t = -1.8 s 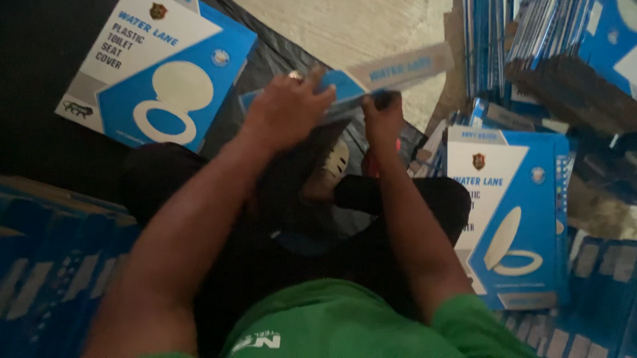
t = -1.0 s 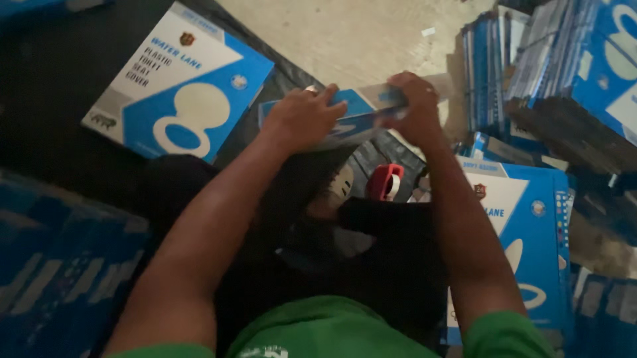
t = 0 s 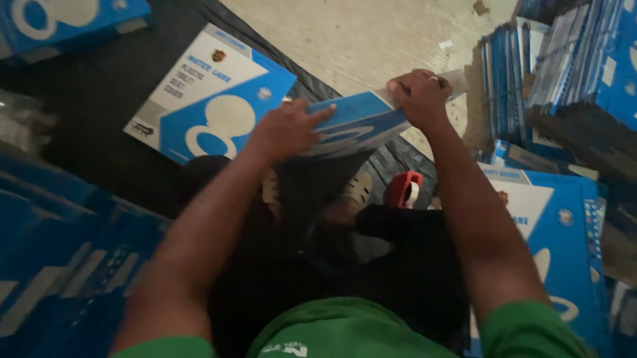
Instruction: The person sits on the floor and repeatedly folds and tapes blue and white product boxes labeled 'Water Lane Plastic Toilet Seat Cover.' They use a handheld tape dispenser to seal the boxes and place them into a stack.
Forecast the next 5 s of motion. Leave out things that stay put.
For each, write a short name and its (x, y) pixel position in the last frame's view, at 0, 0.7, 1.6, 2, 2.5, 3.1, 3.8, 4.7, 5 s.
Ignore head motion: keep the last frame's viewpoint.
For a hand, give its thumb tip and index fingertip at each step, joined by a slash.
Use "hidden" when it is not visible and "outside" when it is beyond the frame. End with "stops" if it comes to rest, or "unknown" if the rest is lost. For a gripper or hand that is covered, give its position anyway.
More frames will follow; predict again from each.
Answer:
blue and white toilet seat cover box: (366, 119) (370, 115) (352, 112) (350, 114) (345, 117) (336, 114) (333, 116) (356, 104) (349, 98)
left hand: (321, 138)/(332, 106) (317, 135)/(319, 114) (293, 137)/(289, 124) (297, 135)/(293, 126) (291, 137)/(289, 128) (286, 138)/(287, 125) (280, 138)/(282, 126) (303, 138)/(302, 121) (303, 134)/(298, 121)
right hand: (391, 88)/(393, 87) (340, 117)/(329, 89) (397, 215)/(399, 217) (399, 209)/(401, 211) (399, 209)/(399, 212) (396, 227)/(400, 231) (396, 220)/(392, 222) (345, 132)/(340, 135) (326, 130)/(325, 137)

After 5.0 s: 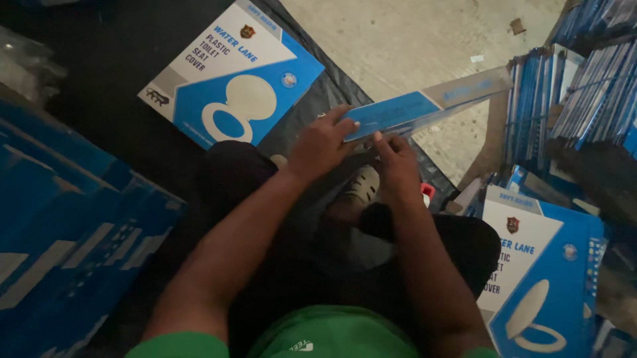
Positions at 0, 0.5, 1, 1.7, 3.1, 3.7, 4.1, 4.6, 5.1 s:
blue and white toilet seat cover box: (413, 107) (416, 110) (415, 110) (413, 113) (397, 112) (392, 95) (307, 23) (217, 29) (249, 76)
left hand: (357, 136)/(354, 122) (356, 143)/(356, 124) (354, 147)/(370, 119) (351, 144)/(366, 120) (359, 131)/(351, 104) (355, 115)/(335, 90) (203, 65)/(193, 69) (172, 108)/(176, 108) (250, 166)/(244, 153)
right hand: (380, 136)/(376, 143) (374, 132)/(369, 136) (364, 139)/(370, 138) (362, 142)/(389, 108) (411, 218)/(417, 216) (388, 212)/(391, 208) (385, 218)/(389, 213) (385, 223)/(389, 219) (476, 230)/(489, 235)

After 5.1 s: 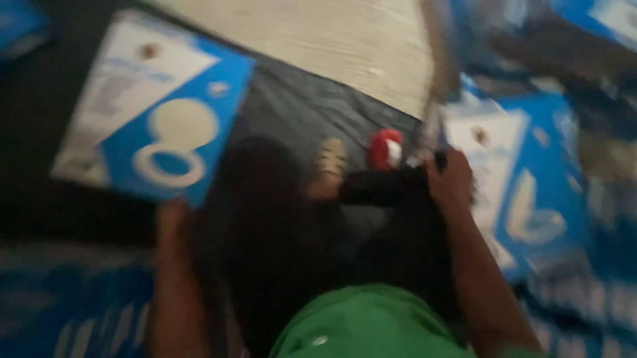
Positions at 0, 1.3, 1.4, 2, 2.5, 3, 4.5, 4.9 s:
blue and white toilet seat cover box: (513, 184) (612, 146) (562, 147) (371, 94) (351, 121) (350, 123) (358, 110) (350, 115)
left hand: (204, 198)/(193, 189) (414, 151)/(417, 101) (438, 151)/(448, 92) (280, 122)/(265, 98) (274, 81)/(234, 69) (286, 81)/(244, 72) (286, 107)/(262, 62) (275, 100)/(251, 49)
right hand: (432, 162)/(445, 160) outside (569, 142)/(552, 105) (453, 122)/(457, 116) (458, 110)/(470, 98) (414, 104)/(419, 102) (350, 108)/(361, 102) (361, 112)/(380, 100)

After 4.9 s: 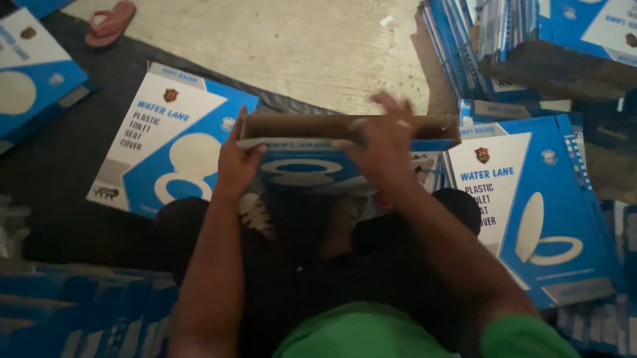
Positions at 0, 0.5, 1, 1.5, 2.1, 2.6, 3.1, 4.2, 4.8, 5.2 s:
left hand: (266, 146)/(242, 105) (267, 144)/(234, 115) (274, 147)/(251, 126) (262, 149)/(251, 141) (261, 144)/(237, 132) (272, 154)/(254, 135) (270, 156)/(255, 136) (257, 138)/(225, 124) (277, 143)/(251, 131) (275, 144)/(251, 132)
right hand: (345, 152)/(361, 139) (415, 144)/(442, 129) (417, 143)/(441, 134) (427, 154)/(442, 133) (430, 148)/(447, 127) (423, 148)/(422, 143) (430, 150)/(430, 134) (400, 135)/(440, 117) (384, 137)/(433, 113) (358, 149)/(364, 113)

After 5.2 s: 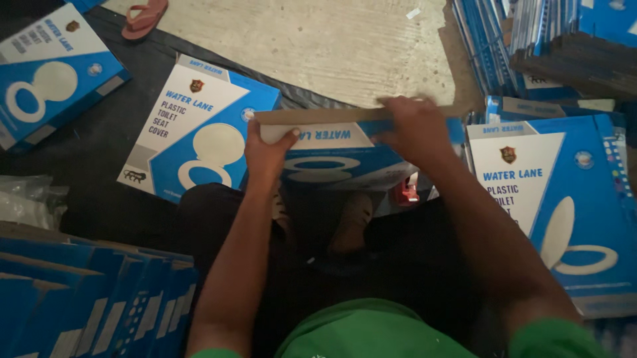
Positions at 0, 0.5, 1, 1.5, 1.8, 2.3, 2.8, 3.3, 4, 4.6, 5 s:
blue and white toilet seat cover box: (356, 144) (360, 145) (366, 147) (368, 151) (362, 143) (359, 148) (347, 129) (344, 137) (353, 136) (343, 144) (339, 141)
left hand: (295, 133)/(273, 120) (306, 135)/(278, 92) (317, 157)/(330, 122) (348, 163)/(355, 122) (352, 158)/(357, 113) (397, 159)/(399, 120) (381, 128)/(385, 103) (382, 142)/(387, 104) (381, 134)/(382, 103) (373, 140)/(373, 115) (365, 144)/(365, 116)
right hand: (379, 142)/(387, 104) (368, 127)/(358, 125) (375, 168)/(367, 123) (380, 167)/(387, 119) (425, 151)/(455, 104) (414, 164)/(422, 119) (389, 144)/(397, 106) (390, 146)/(400, 103) (424, 130)/(438, 94) (416, 214)/(418, 214) (405, 212)/(409, 212)

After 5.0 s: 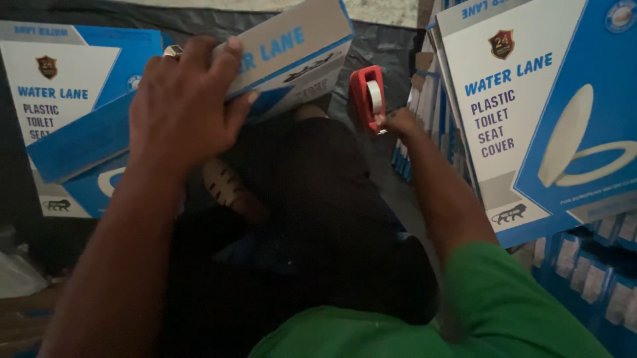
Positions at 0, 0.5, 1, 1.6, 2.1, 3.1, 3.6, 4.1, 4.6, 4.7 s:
blue and white toilet seat cover box: (199, 109) (197, 114) (192, 107) (178, 97) (175, 101) (169, 103) (180, 99) (178, 102) (193, 100) (190, 99)
left hand: (250, 98)/(230, 44) (246, 98)/(221, 52) (237, 98)/(216, 55) (235, 95)/(223, 59) (242, 88)/(254, 43) (240, 96)/(252, 36) (241, 86)/(259, 42) (244, 85)/(264, 41) (242, 90)/(264, 46) (238, 86)/(265, 44)
right hand: (378, 127)/(383, 125) (380, 124)/(393, 127) (387, 139)/(386, 138) (382, 146)/(390, 151) (386, 77)/(380, 72) (348, 51)/(348, 59) (356, 40)/(351, 28) (336, 36)/(335, 46) (340, 50)/(363, 21) (342, 57)/(367, 24)

